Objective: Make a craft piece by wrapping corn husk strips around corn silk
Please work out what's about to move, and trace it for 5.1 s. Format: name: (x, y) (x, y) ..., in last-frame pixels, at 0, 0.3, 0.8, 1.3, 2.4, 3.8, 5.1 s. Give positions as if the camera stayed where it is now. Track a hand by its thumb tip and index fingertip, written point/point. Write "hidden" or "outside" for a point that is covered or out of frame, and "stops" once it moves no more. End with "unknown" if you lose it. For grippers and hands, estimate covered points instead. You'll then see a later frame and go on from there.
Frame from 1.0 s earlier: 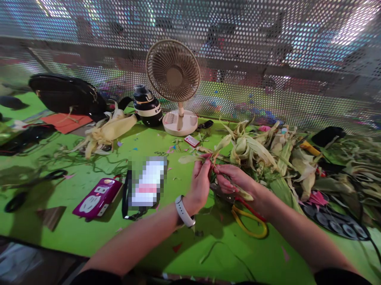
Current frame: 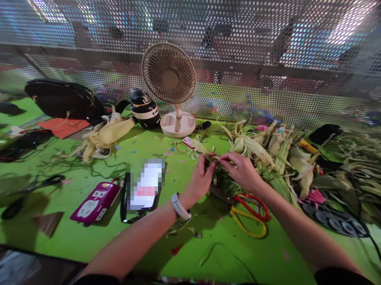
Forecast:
twisted corn husk strip piece: (213, 158) (214, 158) (216, 159) (210, 156) (216, 158) (219, 157) (223, 168)
left hand: (217, 163)/(216, 156) (219, 164)/(216, 157) (223, 166)/(216, 157) (213, 156)/(212, 163) (217, 161)/(216, 164) (217, 162)/(210, 175) (228, 177)/(222, 186)
right hand: (221, 161)/(219, 163) (220, 161)/(220, 162) (223, 158)/(227, 166) (217, 164)/(219, 169) (219, 161)/(224, 172) (224, 157)/(227, 167) (223, 158)/(222, 160)

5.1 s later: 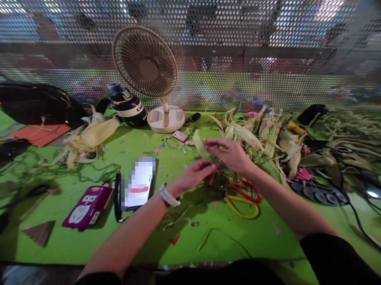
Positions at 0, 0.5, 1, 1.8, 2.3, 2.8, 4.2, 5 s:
twisted corn husk strip piece: (212, 159) (205, 150) (205, 150) (206, 150) (204, 150) (208, 151) (207, 155) (198, 155)
left hand: (218, 167)/(212, 176) (206, 151)/(212, 149) (204, 150)/(208, 151) (206, 153)/(201, 156) (203, 150)/(201, 148) (213, 160)/(211, 166) (209, 161)/(211, 163) (199, 158)/(197, 163)
right hand: (210, 149)/(210, 151) (202, 165)/(204, 169) (207, 157)/(214, 167) (211, 147)/(216, 157) (206, 154)/(216, 167) (213, 148)/(209, 146) (214, 146)/(216, 157) (204, 162)/(204, 163)

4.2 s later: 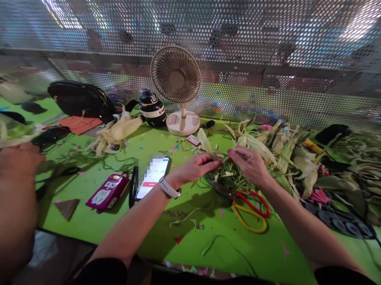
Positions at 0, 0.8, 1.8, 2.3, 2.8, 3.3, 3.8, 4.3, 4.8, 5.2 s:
twisted corn husk strip piece: (221, 159) (213, 158) (220, 151) stops
left hand: (223, 165)/(224, 167) (213, 160)/(210, 165) (222, 150)/(226, 154) (216, 146)/(220, 152) (222, 155)/(221, 153) (221, 153)/(221, 152) (218, 149)/(221, 153) (215, 149)/(217, 159) (215, 153)/(214, 155) (217, 155)/(217, 159)
right hand: (228, 152)/(229, 163) (218, 165)/(217, 166) (221, 158)/(223, 163) (220, 160)/(220, 165) (223, 158)/(222, 161) (221, 160)/(221, 165) (222, 150)/(227, 162) (224, 150)/(226, 163) (225, 148)/(227, 159) (224, 149)/(226, 159)

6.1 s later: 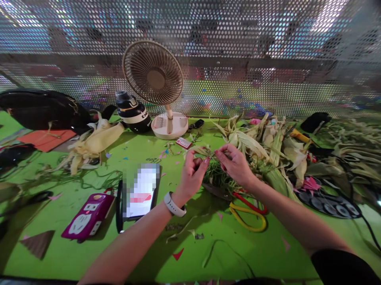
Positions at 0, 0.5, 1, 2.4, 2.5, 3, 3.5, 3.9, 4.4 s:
twisted corn husk strip piece: (211, 154) (209, 154) (211, 156) (210, 154) (210, 153) (201, 156) (208, 154) stops
left hand: (210, 159)/(206, 155) (208, 163)/(205, 166) (212, 158)/(212, 165) (210, 155)/(208, 160) (205, 151)/(205, 155) (203, 150)/(204, 150) (205, 157)/(205, 157) (203, 160)/(204, 158) (205, 157)/(204, 156)
right hand: (215, 151)/(220, 157) (214, 152)/(219, 158) (214, 152)/(218, 154) (216, 154)/(215, 150) (219, 154)/(218, 150) (200, 173)/(203, 179) (215, 156)/(215, 159) stops

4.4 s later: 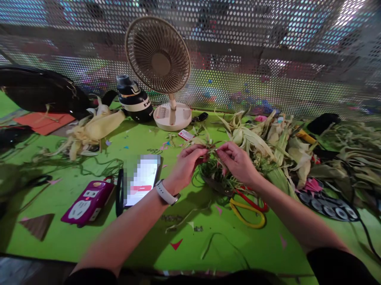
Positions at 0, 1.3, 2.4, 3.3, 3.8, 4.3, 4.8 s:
twisted corn husk strip piece: (211, 149) (201, 155) (215, 150) (212, 150) (219, 154) (218, 151) (213, 151)
left hand: (209, 151)/(207, 150) (195, 155)/(192, 161) (216, 151)/(215, 154) (212, 150)/(212, 150) (224, 165)/(225, 164) (222, 161)/(221, 165) (217, 155)/(217, 154)
right hand: (217, 152)/(219, 155) (214, 161)/(215, 163) (220, 152)/(220, 154) (220, 161)/(213, 154) (222, 150)/(219, 152) (219, 150)/(220, 155) (218, 160)/(215, 151)

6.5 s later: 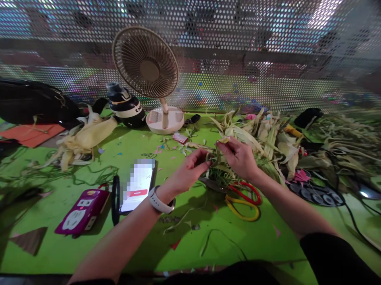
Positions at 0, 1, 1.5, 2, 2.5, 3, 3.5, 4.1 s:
left hand: (212, 162)/(212, 160) (204, 150)/(204, 154) (210, 158)/(211, 159) (209, 156)/(204, 153) (210, 161)/(207, 155) (207, 151)/(206, 154) (205, 151)/(205, 154) (204, 150)/(202, 154)
right hand: (219, 146)/(219, 150) (225, 146)/(218, 141) (224, 152)/(219, 154) (217, 156)/(220, 162) (216, 156)/(218, 161) (214, 153)/(215, 156) (211, 163)/(210, 154) (214, 158)/(214, 156)

